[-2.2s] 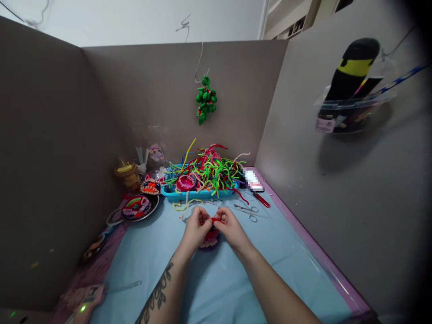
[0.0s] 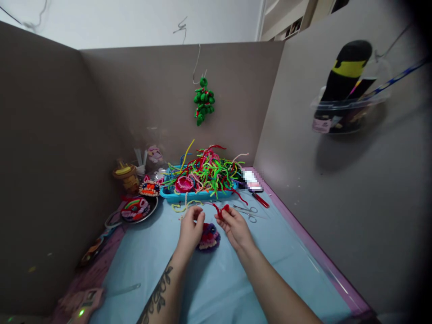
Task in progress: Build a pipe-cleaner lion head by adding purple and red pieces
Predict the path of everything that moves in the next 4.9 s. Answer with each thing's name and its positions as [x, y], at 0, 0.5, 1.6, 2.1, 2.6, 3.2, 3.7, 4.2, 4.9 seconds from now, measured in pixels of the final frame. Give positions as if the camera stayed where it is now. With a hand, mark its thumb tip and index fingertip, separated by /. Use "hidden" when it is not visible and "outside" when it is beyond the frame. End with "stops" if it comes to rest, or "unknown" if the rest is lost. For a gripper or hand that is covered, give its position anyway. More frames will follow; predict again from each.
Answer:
red pipe cleaner: [222, 212] [213, 216] [214, 222] [212, 219] [211, 222] [215, 215] [211, 216] [209, 211] [194, 216]
left hand: [205, 214]/[205, 213] [212, 216]/[215, 216] [216, 222]/[213, 228] [211, 218]/[212, 223] [209, 216]/[212, 223] [215, 220]/[211, 220] [202, 211]/[199, 210] [195, 207]/[191, 209] [174, 203]/[175, 200]
right hand: [222, 211]/[223, 212] [213, 219]/[213, 228] [214, 222]/[211, 221] [216, 220]/[212, 223] [216, 220]/[216, 224] [215, 217]/[217, 210] [222, 212]/[224, 212] [230, 207]/[232, 202] [221, 214]/[217, 214]

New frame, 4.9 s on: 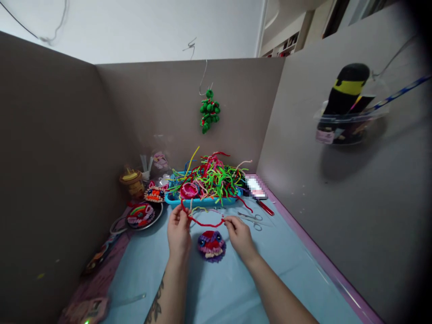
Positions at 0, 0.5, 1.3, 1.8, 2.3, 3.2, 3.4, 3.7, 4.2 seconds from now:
red pipe cleaner: [201, 224] [207, 235] [215, 225] [233, 243] [230, 254] [237, 208] [218, 213] [217, 204] [208, 202]
right hand: [228, 222]/[223, 222] [229, 226]/[222, 225] [225, 226]/[222, 229] [226, 226]/[226, 224] [225, 228]/[225, 218] [242, 219]/[243, 217] [230, 228]/[227, 228] [232, 223]/[231, 219] [277, 180]/[268, 180]

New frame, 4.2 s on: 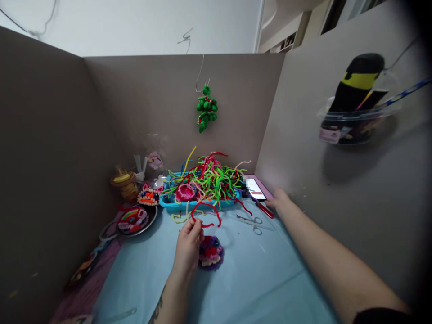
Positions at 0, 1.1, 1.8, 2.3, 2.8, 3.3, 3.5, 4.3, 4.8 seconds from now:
red pipe cleaner: [204, 205] [197, 200] [212, 203] [215, 220] [221, 209] [224, 224] [223, 231] [220, 212] [216, 210]
left hand: [201, 220]/[201, 225] [196, 218]/[195, 221] [213, 226]/[214, 227] [221, 234]/[218, 237] [220, 234]/[217, 237] [223, 240]/[221, 239] [222, 241]/[219, 242] [217, 230]/[216, 237] [213, 227]/[214, 230]

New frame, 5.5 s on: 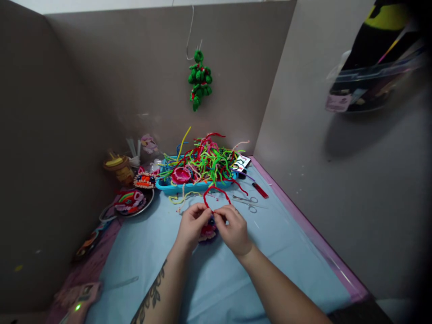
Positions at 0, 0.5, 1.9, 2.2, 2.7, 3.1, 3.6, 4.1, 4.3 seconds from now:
red pipe cleaner: [213, 188] [213, 190] [221, 202] [218, 197] [220, 202] [219, 200] [224, 207] [226, 206] [228, 206]
left hand: [212, 209]/[210, 213] [210, 210]/[204, 199] [216, 214]/[208, 208] [216, 212]/[208, 209] [214, 212]/[215, 216] [217, 214]/[215, 220] [217, 213]/[216, 219] [221, 214]/[222, 220] [220, 213]/[222, 223]
right hand: [218, 214]/[214, 217] [217, 215]/[215, 219] [216, 208]/[214, 212] [217, 206]/[216, 210] [216, 209]/[217, 214] [214, 209]/[215, 213] [220, 210]/[218, 210] stops

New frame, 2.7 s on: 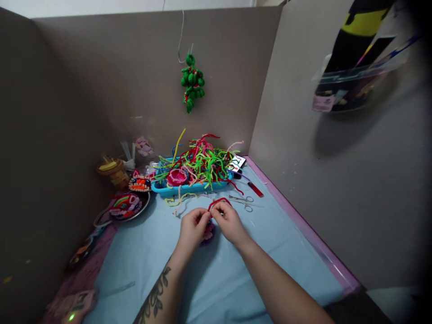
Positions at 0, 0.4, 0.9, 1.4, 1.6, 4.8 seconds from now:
left hand: [210, 213]/[211, 217] [213, 215]/[211, 221] [213, 214]/[212, 219] [216, 214]/[218, 221] [215, 214]/[218, 223] [193, 209]/[195, 217]

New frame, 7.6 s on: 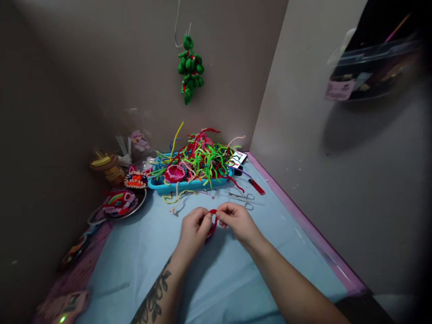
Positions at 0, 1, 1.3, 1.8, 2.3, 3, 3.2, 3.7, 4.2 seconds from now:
red pipe cleaner: [215, 221] [217, 217] [217, 215] [219, 215] [218, 218] [221, 221] [221, 222] [215, 213] [203, 206]
left hand: [209, 215]/[211, 224] [215, 218]/[216, 227] [217, 217]/[219, 224] [215, 220]/[219, 222] [215, 219]/[217, 224] [219, 222]/[217, 230] [218, 221]/[218, 229] [213, 220]/[216, 213] [212, 212]/[214, 211]
right hand: [215, 212]/[217, 216] [215, 215]/[219, 217] [217, 209]/[219, 214] [223, 209]/[223, 214] [220, 214]/[221, 219] [222, 220]/[220, 220] [223, 219]/[222, 220] [226, 206]/[226, 206] [217, 213]/[219, 213]

